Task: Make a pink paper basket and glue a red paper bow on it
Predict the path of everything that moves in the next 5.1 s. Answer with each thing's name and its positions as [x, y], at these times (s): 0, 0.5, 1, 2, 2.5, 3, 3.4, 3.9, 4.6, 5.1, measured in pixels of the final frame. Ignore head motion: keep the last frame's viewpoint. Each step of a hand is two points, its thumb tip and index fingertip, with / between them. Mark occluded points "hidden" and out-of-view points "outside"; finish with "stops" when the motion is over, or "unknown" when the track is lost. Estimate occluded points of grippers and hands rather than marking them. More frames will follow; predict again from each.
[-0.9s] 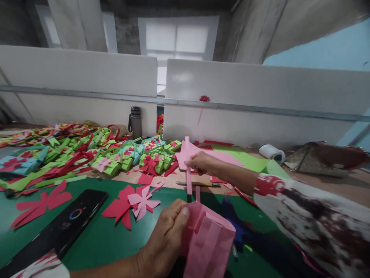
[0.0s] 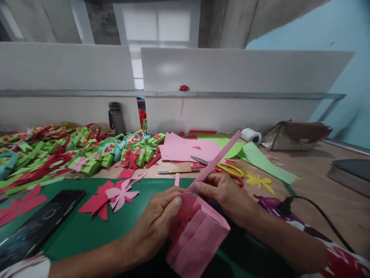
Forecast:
pink paper basket: [197, 234] [195, 230] [190, 230] [182, 221] [185, 228] [178, 230] [185, 231] [184, 230] [183, 229] [178, 229]
long pink paper strip: [214, 163] [246, 165] [242, 229] [220, 176] [226, 160] [224, 153] [218, 156] [207, 157] [213, 161] [241, 149]
left hand: [185, 194]/[198, 206] [186, 193]/[188, 209] [180, 195]/[182, 212] [173, 192]/[181, 197] [181, 192]/[187, 198] [180, 198]/[181, 199] [182, 196]/[186, 206] [183, 197]/[187, 208] [178, 198]/[181, 205] [181, 196]/[185, 202]
right hand: [190, 185]/[192, 191] [201, 179]/[200, 183] [219, 192]/[204, 192] [206, 173]/[200, 180] [190, 182]/[187, 181] [196, 175]/[194, 182] [194, 176]/[195, 188] [192, 193]/[185, 177] [187, 185]/[190, 189] [199, 176]/[202, 175]

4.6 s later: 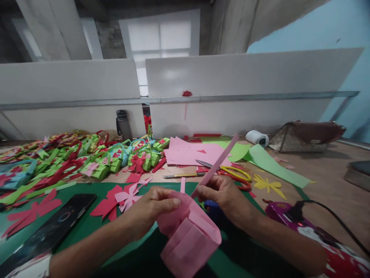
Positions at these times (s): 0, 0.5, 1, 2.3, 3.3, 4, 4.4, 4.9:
pink paper basket: [190, 233] [185, 233] [188, 237] [188, 230] [191, 234] [195, 238] [195, 237] [199, 238]
long pink paper strip: [216, 165] [246, 152] [234, 155] [248, 152] [213, 158] [210, 157] [202, 163] [204, 159]
left hand: [184, 202]/[187, 209] [187, 200]/[191, 206] [191, 211]/[193, 214] [196, 200]/[195, 209] [193, 202]/[197, 210] [196, 205]/[188, 210] [191, 206]/[188, 207] [193, 208]/[191, 207]
right hand: [192, 189]/[195, 193] [204, 180]/[207, 179] [196, 187]/[198, 186] [194, 186]/[196, 187] [193, 198]/[192, 203] [193, 197]/[192, 202] [191, 181]/[192, 198] [190, 190]/[194, 202]

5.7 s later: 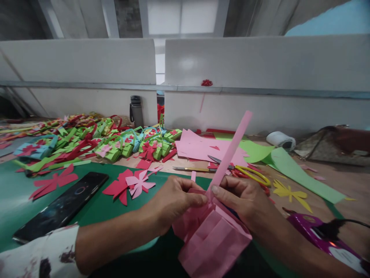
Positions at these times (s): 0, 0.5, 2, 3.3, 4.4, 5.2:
pink paper basket: [213, 238] [212, 238] [205, 232] [205, 226] [203, 225] [200, 228]
long pink paper strip: [230, 155] [225, 155] [201, 194] [204, 197] [202, 195] [200, 197]
left hand: [211, 202]/[207, 202] [211, 201]/[208, 203] [211, 197]/[210, 200] [207, 198]/[208, 206] [198, 197]/[205, 204] [201, 201]/[208, 207]
right hand: [208, 188]/[212, 200] [206, 189]/[212, 202] [217, 194]/[213, 204] [222, 201]/[215, 213] [222, 198]/[216, 210] [219, 198]/[214, 211]

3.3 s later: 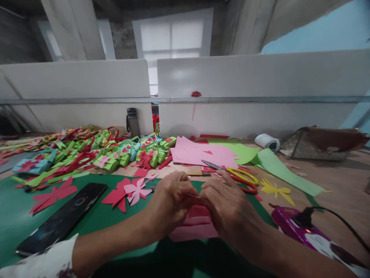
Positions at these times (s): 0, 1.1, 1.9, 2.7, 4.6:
pink paper basket: [195, 221] [194, 221] [191, 223] [199, 173] [185, 190]
long pink paper strip: [194, 196] [193, 195] [191, 196] [185, 192] hidden
left hand: [196, 197]/[198, 203] [190, 196]/[195, 202] [192, 200]/[199, 205] [150, 151]/[156, 159] [170, 173]/[165, 173]
right hand: [209, 198]/[203, 209] [209, 196]/[205, 207] [206, 195]/[203, 207] [213, 172]/[216, 181] [204, 190]/[208, 201]

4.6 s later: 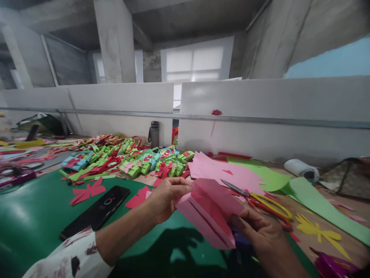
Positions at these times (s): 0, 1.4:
pink paper basket: [209, 210] [206, 224]
left hand: [196, 189]/[190, 189] [198, 197]/[193, 195]
right hand: [229, 213]/[232, 227] [230, 244]/[224, 253]

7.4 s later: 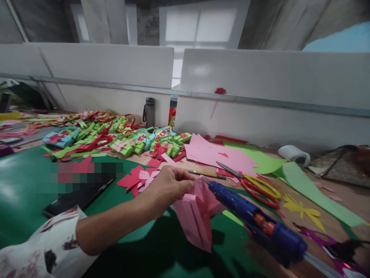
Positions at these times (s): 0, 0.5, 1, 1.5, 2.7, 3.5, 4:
pink paper basket: [197, 212] [196, 212] [199, 210] [205, 241] [212, 238] [217, 247] [216, 246]
blue hot glue gun: hidden hidden hidden [242, 209] [253, 216] stops
long pink paper strip: [171, 161] [170, 162] [169, 159] [191, 167] [219, 193] [228, 195] [223, 196]
left hand: [197, 186]/[198, 187] [198, 187]/[198, 189] [198, 186]/[197, 185] [212, 209]/[208, 205] [217, 206]/[219, 207] [225, 221]/[229, 224] [222, 215]/[226, 221]

